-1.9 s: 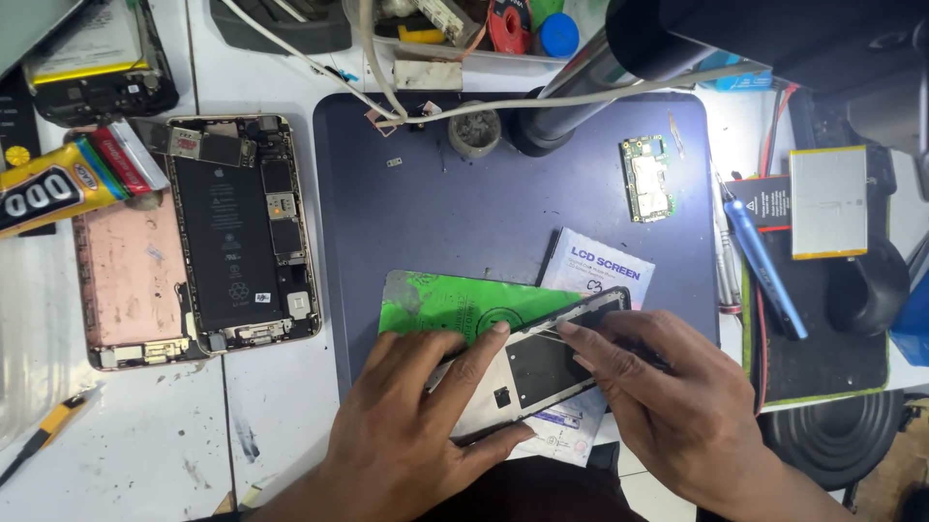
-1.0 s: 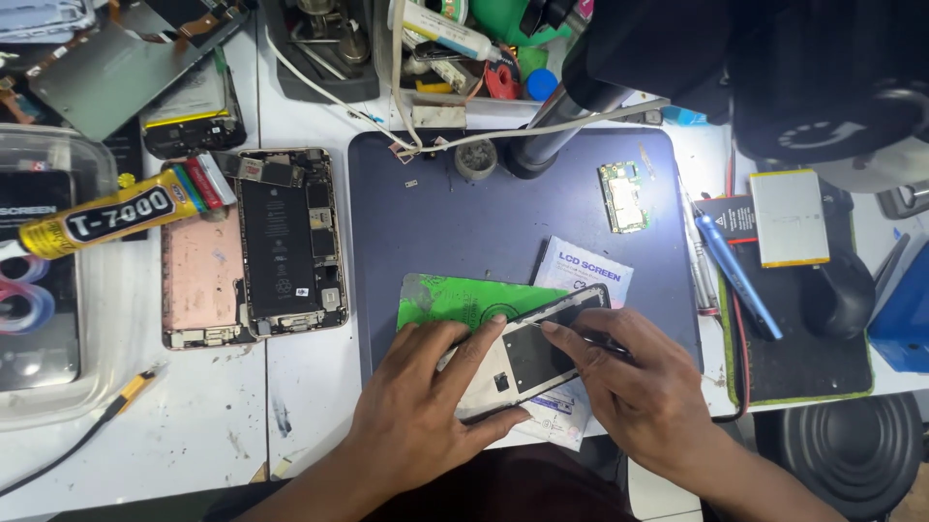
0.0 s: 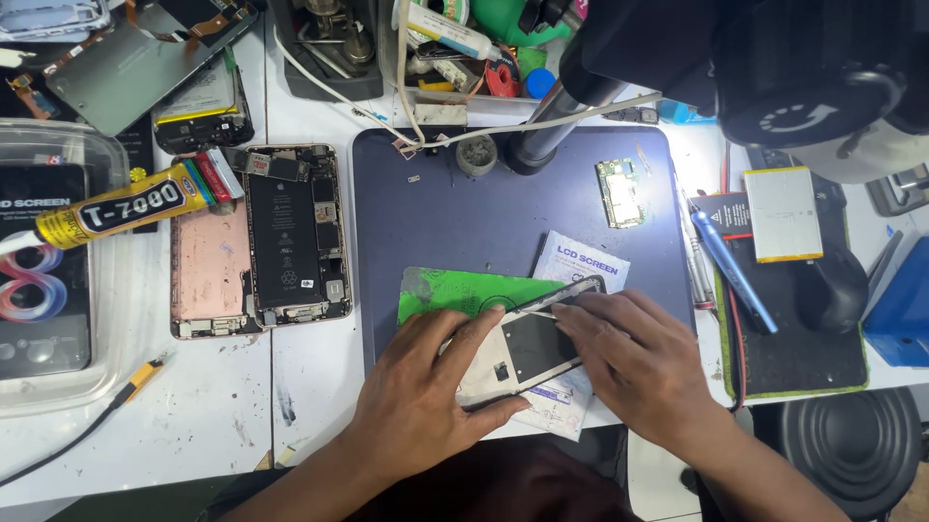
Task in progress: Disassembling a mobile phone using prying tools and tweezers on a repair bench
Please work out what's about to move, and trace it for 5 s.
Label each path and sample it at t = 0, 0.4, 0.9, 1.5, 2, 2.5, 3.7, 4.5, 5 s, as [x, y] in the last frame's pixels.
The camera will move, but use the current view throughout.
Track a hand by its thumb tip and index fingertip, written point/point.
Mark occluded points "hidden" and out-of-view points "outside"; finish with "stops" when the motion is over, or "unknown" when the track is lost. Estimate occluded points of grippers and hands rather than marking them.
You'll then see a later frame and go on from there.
thin metal prying tool: [559, 315] [569, 318] [578, 310] [580, 313] stops
right hand: [574, 325]/[558, 310] [582, 327]/[567, 311] [587, 317]/[580, 306] [590, 317]/[582, 311] [586, 330]/[583, 312] [584, 340]/[589, 313] [590, 331]/[595, 317] [593, 326]/[582, 313] [600, 318]/[585, 316]

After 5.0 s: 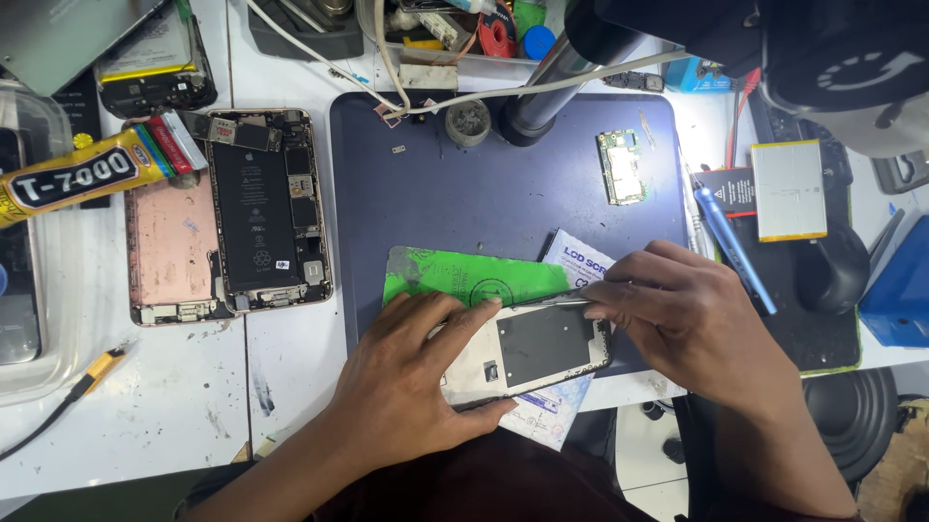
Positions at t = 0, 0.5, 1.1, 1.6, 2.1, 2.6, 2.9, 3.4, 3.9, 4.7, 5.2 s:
silver and black phone frame: [509, 352] [510, 352] [510, 352] [510, 351] [511, 349] [519, 327] stops
thin metal prying tool: [582, 300] [581, 301] [579, 306] [576, 304] [585, 301] [568, 410] [541, 399] hidden hidden [595, 298] [597, 307]
left hand: [512, 404]/[493, 306] [510, 403]/[493, 306] [510, 403]/[493, 307] [511, 402]/[494, 306] [513, 397]/[493, 303] [549, 411]/[543, 342] [536, 391]/[533, 415] [549, 410]/[520, 432] [529, 395]/[493, 411] [547, 366]/[500, 284] [548, 367]/[503, 287]
right hand: [600, 304]/[583, 301] [596, 310]/[576, 298] [587, 322]/[575, 305] [585, 325]/[579, 300] [598, 315]/[582, 292] [569, 404]/[555, 401] [554, 420]/[545, 409] [571, 419]/[563, 404] [667, 245]/[673, 244] [620, 322]/[595, 284] [617, 330]/[595, 288]

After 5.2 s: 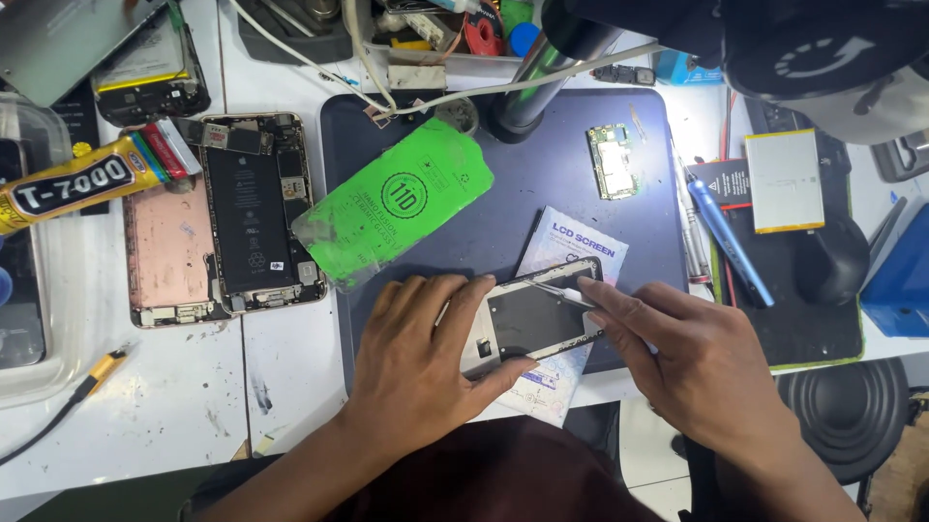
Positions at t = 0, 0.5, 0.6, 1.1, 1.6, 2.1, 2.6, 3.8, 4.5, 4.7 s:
left hand: [536, 360]/[489, 282] [537, 362]/[489, 284] [537, 363]/[487, 285] [532, 358]/[484, 281] [530, 355]/[480, 279] [519, 370]/[479, 276] [519, 365]/[478, 276] stops
right hand: [604, 323]/[581, 281] [602, 325]/[576, 283] [600, 324]/[573, 283] [585, 309]/[566, 283] [586, 302]/[571, 284] [593, 301]/[569, 275] [586, 306]/[570, 272] [580, 302]/[569, 275] stops

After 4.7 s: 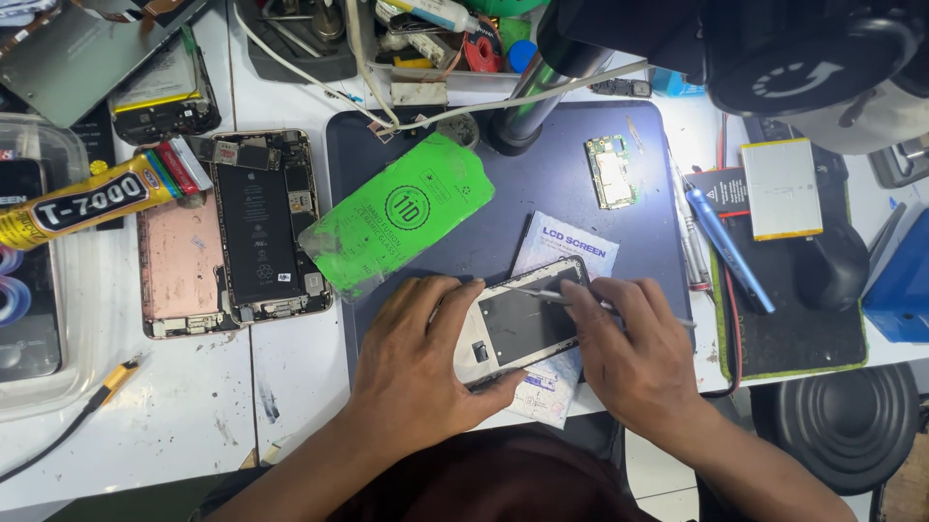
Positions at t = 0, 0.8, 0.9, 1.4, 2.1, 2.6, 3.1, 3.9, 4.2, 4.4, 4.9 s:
silver and black phone frame: [498, 323] [497, 323] [498, 322] [499, 325] [516, 334] [516, 334] [516, 334] [516, 334] [505, 331] stops
thin metal prying tool: [592, 304] [590, 310] [590, 309] [589, 311] [551, 405] [538, 405] [536, 402] [534, 395] [577, 320] stops
left hand: [520, 368]/[481, 282] [520, 368]/[482, 283] [521, 369]/[482, 284] [521, 370]/[484, 284] [542, 404]/[549, 375] [530, 417]/[517, 436] [554, 435]/[507, 450] [524, 410]/[526, 352] [529, 373]/[483, 291] [533, 376]/[485, 292] [534, 379]/[487, 294]
right hand: [580, 309]/[571, 283] [581, 313]/[563, 288] [577, 313]/[563, 288] [566, 316]/[559, 284] [529, 434]/[535, 419] [565, 430]/[542, 395] [598, 386]/[623, 403] [553, 423]/[535, 390] [592, 341]/[574, 304] [597, 336]/[581, 301] [588, 338]/[571, 301]

